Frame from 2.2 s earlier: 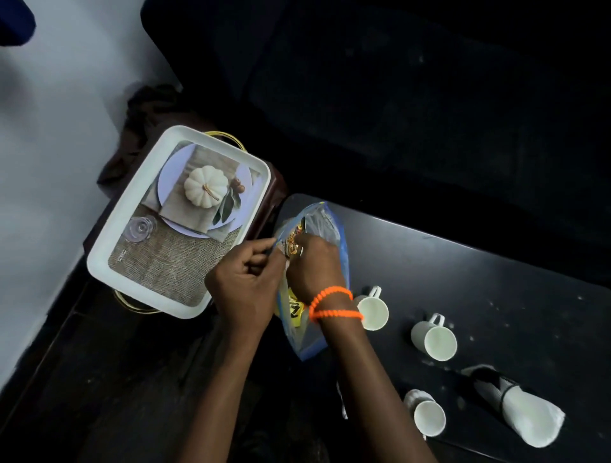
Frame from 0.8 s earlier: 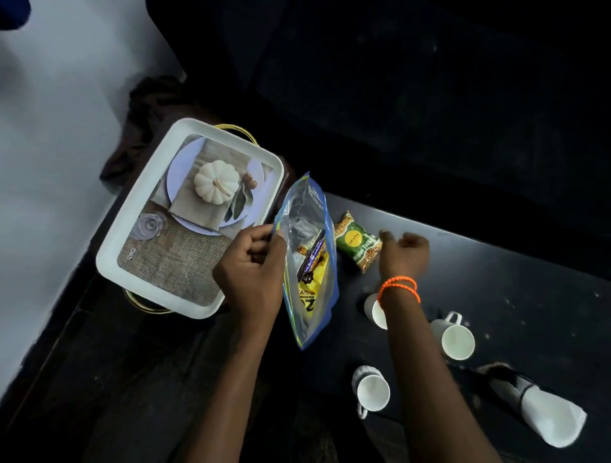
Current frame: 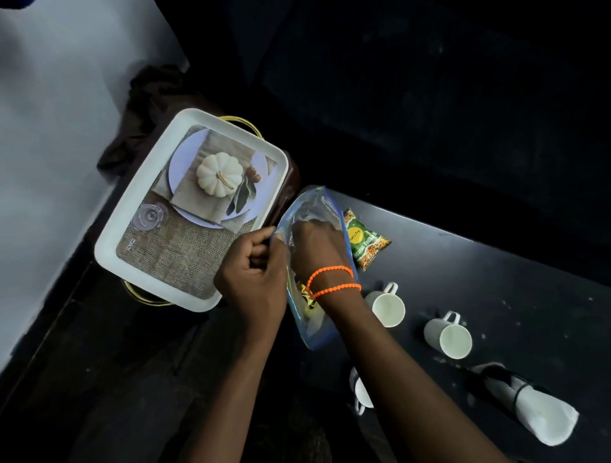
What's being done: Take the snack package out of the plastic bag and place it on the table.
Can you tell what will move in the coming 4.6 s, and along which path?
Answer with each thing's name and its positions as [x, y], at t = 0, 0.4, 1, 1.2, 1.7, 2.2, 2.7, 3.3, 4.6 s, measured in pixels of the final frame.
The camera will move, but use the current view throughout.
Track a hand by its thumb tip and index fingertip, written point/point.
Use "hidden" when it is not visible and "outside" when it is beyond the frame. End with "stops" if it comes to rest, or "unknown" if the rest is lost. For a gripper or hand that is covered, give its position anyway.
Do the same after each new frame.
clear zip bag with blue seal: [315, 267] [320, 271] [293, 261] [298, 264] [312, 263] [315, 259] [285, 266] [292, 278] [429, 213]
brown and white snack packet: hidden hidden [397, 243] [360, 252] [343, 282] stops
yellow soya chunks packet: [308, 299] [308, 299] [308, 299] [308, 299] [308, 299] [328, 230] [343, 175] [338, 259] [338, 259]
left hand: [274, 238]/[273, 228] [277, 241]/[275, 231] [238, 239]/[234, 229] [250, 244]/[247, 234] [265, 244]/[261, 234] [268, 246]/[265, 235] [237, 247]/[234, 240] [250, 258]/[248, 248] [428, 225]/[428, 216]
right hand: [297, 240]/[301, 232] [300, 252]/[301, 242] [410, 253]/[421, 244] [359, 263]/[366, 255] [382, 240]/[387, 230] [283, 246]/[289, 239] [378, 210]/[382, 191] [370, 255]/[393, 253] [430, 233]/[428, 232]

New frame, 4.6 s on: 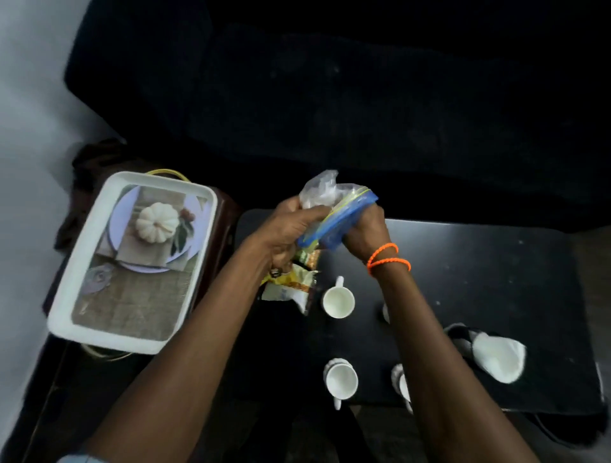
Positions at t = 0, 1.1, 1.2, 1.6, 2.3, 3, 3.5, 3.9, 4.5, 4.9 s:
clear zip bag with blue seal: [336, 206] outside outside outside hidden hidden hidden hidden hidden hidden
yellow soya chunks packet: [282, 276] [282, 276] [282, 276] [282, 276] [282, 276] [270, 255] [361, 240] [382, 243] [375, 248] [374, 247]
left hand: [331, 216]/[332, 209] outside outside [610, 334]/[606, 336] [331, 221]/[339, 219] [253, 246]/[259, 257] [347, 236]/[350, 215] [362, 215]/[362, 205] [359, 263]/[379, 229] [354, 257]/[372, 217]
right hand: [338, 222]/[337, 222] outside outside outside [441, 248]/[474, 224] [272, 256]/[289, 244] [370, 240]/[370, 233] [390, 256]/[407, 257] [383, 265]/[387, 232] [384, 262]/[391, 229]

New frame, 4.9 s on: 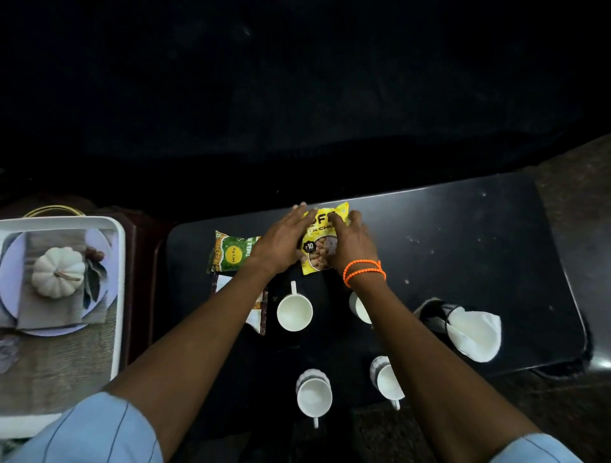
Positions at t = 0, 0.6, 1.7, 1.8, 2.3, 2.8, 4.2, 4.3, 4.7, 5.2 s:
green snack packet: [235, 253] [241, 245] [394, 233] [392, 232] [402, 231] stops
brown and white snack packet: [246, 305] [246, 305] [246, 305] [246, 305] [246, 305] [239, 303] [246, 252] [246, 253] [256, 252] [258, 254]
left hand: [302, 255]/[313, 205] [220, 233]/[219, 235] [396, 251]/[399, 209] [396, 249]/[398, 208] [300, 224]/[295, 210] [219, 297]/[227, 301] [248, 271]/[238, 235] [249, 272]/[238, 235] [265, 269]/[259, 226] [270, 253]/[255, 212]
right hand: [335, 253]/[336, 214] [242, 244]/[256, 234] [398, 250]/[404, 219] [398, 249]/[405, 219] [352, 236]/[359, 209] [236, 303]/[238, 271] [258, 264]/[243, 234] [258, 265]/[244, 234] [317, 240]/[313, 219] [316, 229]/[323, 204]

